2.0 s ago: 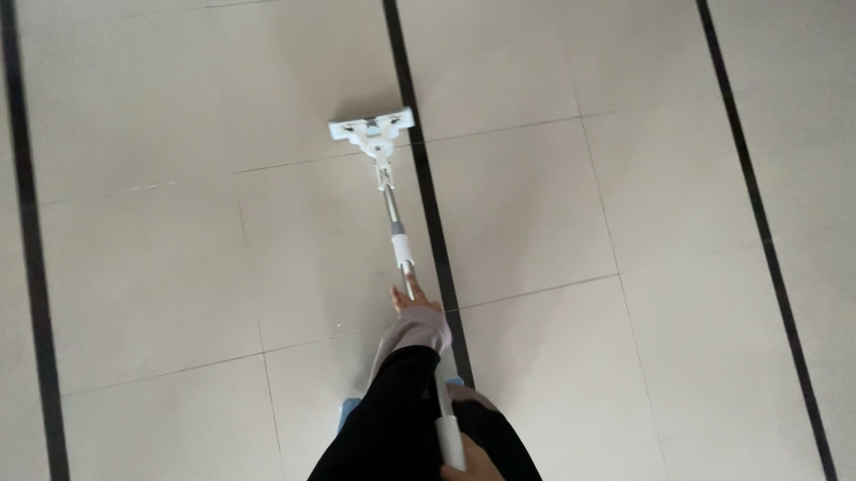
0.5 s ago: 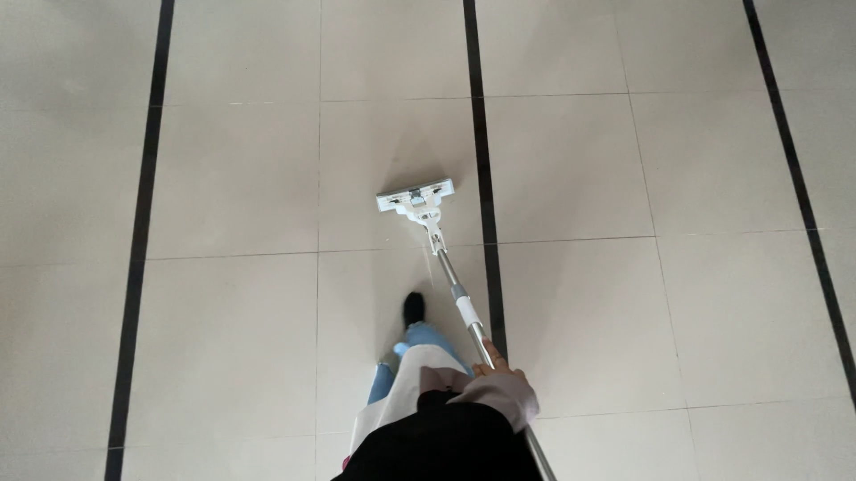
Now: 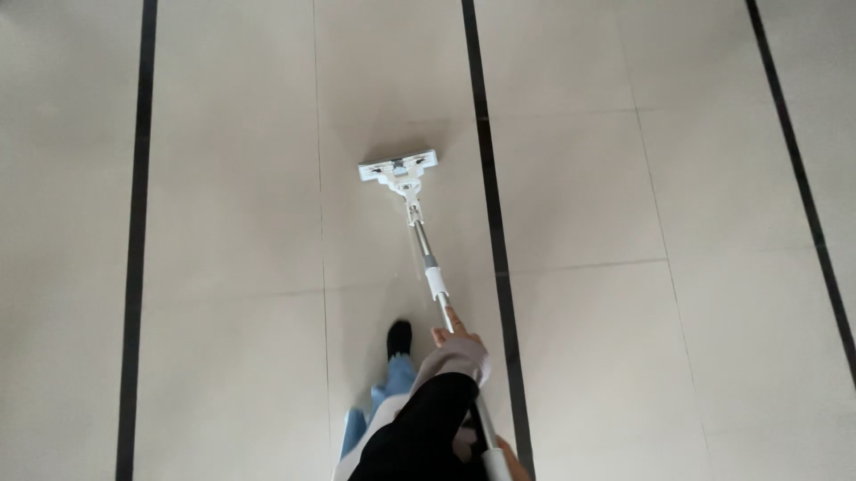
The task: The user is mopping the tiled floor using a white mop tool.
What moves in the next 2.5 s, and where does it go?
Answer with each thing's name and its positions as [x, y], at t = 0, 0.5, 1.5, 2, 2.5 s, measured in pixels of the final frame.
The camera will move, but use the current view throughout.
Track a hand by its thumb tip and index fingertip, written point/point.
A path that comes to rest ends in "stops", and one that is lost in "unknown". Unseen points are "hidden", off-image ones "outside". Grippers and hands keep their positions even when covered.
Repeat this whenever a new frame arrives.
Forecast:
white mop with metal handle: [435, 279] [431, 261] [426, 270] [426, 269] [437, 260]
left hand: [468, 357]/[466, 340] [457, 318]/[449, 305] [455, 341]/[453, 329] [460, 338]/[463, 324] [473, 328]/[468, 311]

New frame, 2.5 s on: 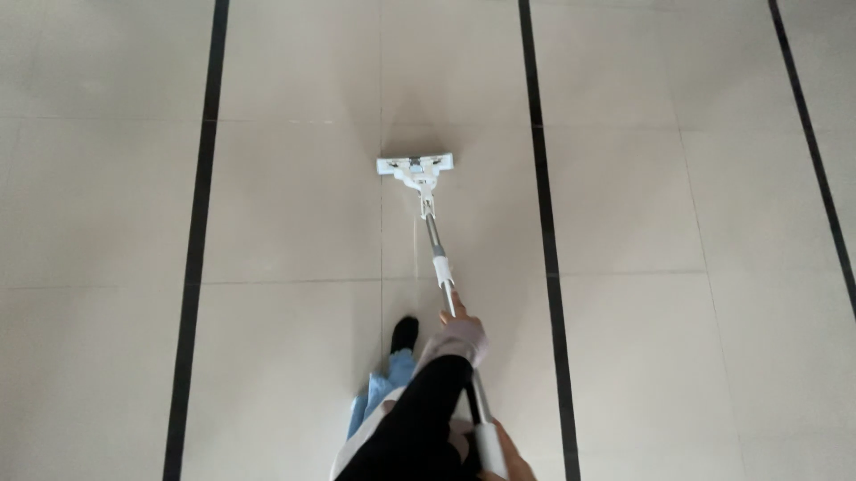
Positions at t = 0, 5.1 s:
white mop with metal handle: [443, 269] [454, 303]
left hand: [471, 339]/[467, 323] [471, 379]/[482, 351]
right hand: outside/[496, 445] outside

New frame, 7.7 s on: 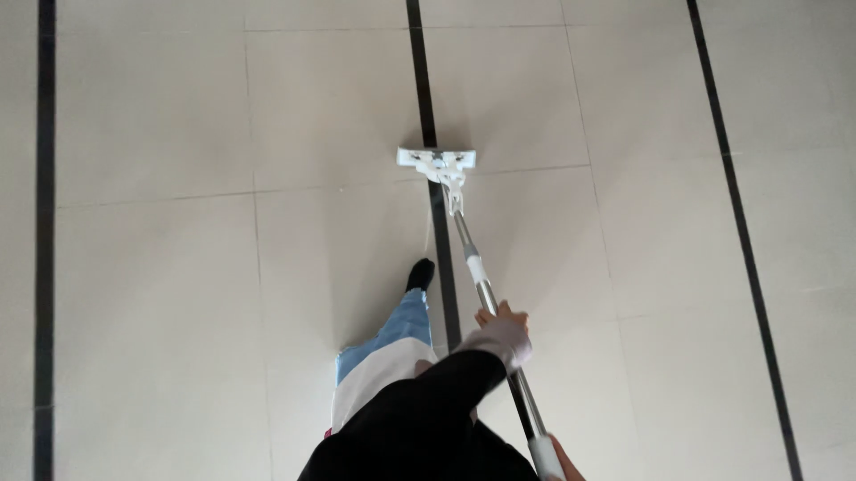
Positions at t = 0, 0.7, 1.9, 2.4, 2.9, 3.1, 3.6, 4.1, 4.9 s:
white mop with metal handle: [476, 269] [474, 285] [479, 277] [486, 291] [481, 273] [481, 265] [490, 265] [493, 259] [479, 270]
left hand: [512, 354]/[515, 339] [484, 340]/[490, 325] [531, 378]/[536, 364] [526, 381]/[529, 370] [518, 381]/[521, 378] [515, 356]/[517, 352] [514, 337]/[519, 331] [516, 326]/[523, 312] [534, 371]/[543, 353]
right hand: [543, 478]/[545, 444] outside/[514, 440] [561, 453]/[551, 423] unknown

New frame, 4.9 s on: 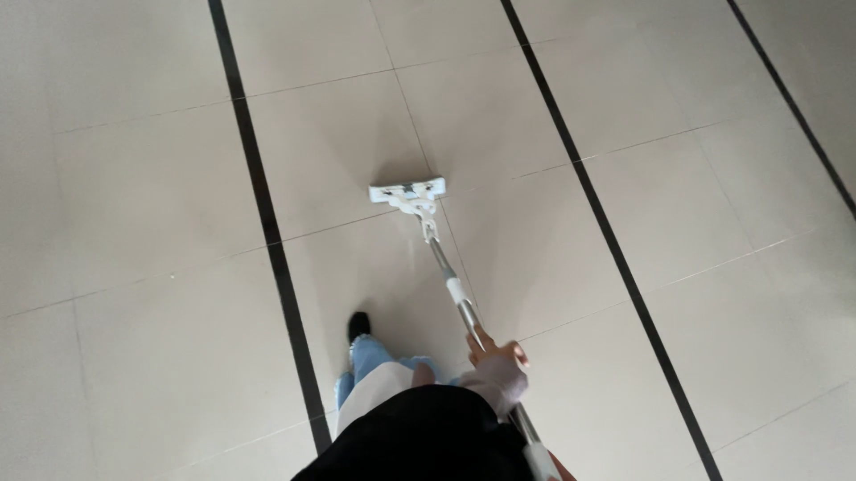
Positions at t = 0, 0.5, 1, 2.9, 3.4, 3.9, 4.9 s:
white mop with metal handle: [456, 289] [466, 287] [462, 295] [448, 280] [433, 284] [430, 288] [434, 293]
left hand: [517, 384]/[524, 365] [517, 390]/[527, 369] [517, 394]/[524, 369] [473, 328]/[464, 307] [480, 358]/[476, 342] [469, 344]/[462, 331] [470, 354]/[460, 337]

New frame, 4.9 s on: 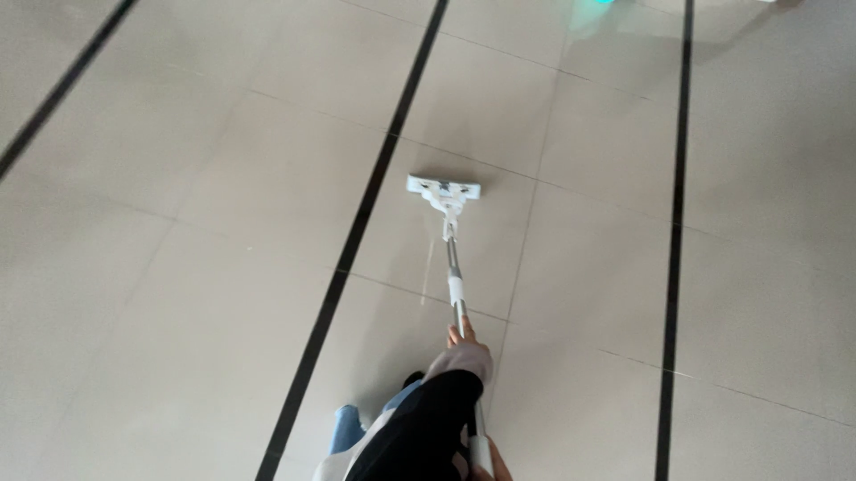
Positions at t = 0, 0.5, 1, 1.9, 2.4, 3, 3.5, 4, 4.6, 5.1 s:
white mop with metal handle: [456, 289] [465, 271] [461, 263] [453, 251] [447, 233] [448, 237] [439, 237] [442, 236] [442, 237] [450, 243]
left hand: [472, 361]/[468, 344] [483, 323]/[482, 300] [489, 335]/[493, 317] [485, 321]/[472, 301] [463, 317]/[463, 307] [465, 321]/[464, 313] [466, 322]/[466, 314] [472, 324]/[463, 313] [468, 327]/[467, 317] [462, 334]/[462, 325]
right hand: [477, 467]/[485, 435] [512, 451]/[520, 408] [505, 438]/[517, 396] [483, 412]/[488, 378] [460, 387]/[467, 359] [458, 389]/[468, 362] [452, 397]/[458, 359] [453, 396]/[463, 356] [457, 400]/[467, 361] [463, 382]/[457, 374]

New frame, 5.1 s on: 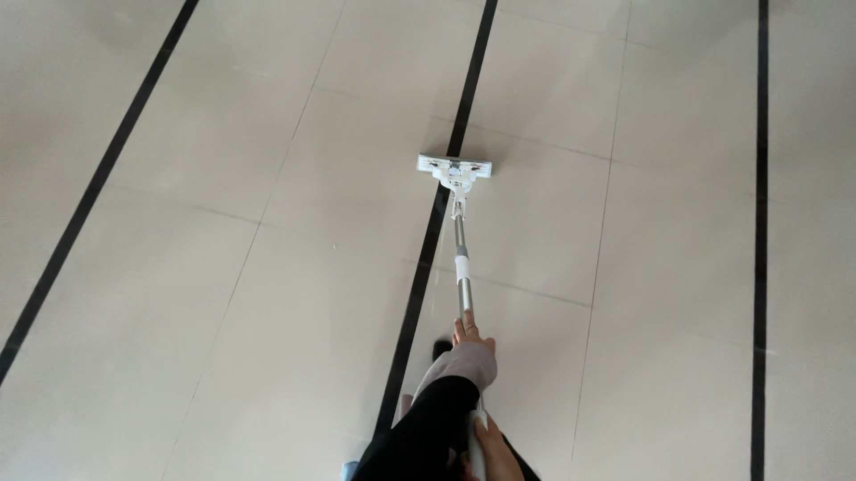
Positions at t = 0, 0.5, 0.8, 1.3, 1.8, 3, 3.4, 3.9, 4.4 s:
white mop with metal handle: [463, 267] [462, 259] [464, 258] [456, 279] [463, 279] [457, 224] [457, 237] [461, 277] [453, 293]
left hand: [479, 363]/[480, 352] [472, 345]/[472, 335] [473, 354]/[472, 342] [470, 382]/[470, 376] [465, 394]/[459, 379] [467, 363]/[456, 319] [468, 385]/[451, 350] [458, 369]/[450, 356] [436, 414]/[411, 389]
right hand: [480, 416]/[476, 405] [474, 407]/[454, 419] [470, 410]/[448, 422] [482, 440]/[471, 444] [450, 343]/[456, 329] [448, 285]/[458, 261] [447, 300]/[463, 281] [451, 339]/[464, 318] [433, 369]/[451, 343]

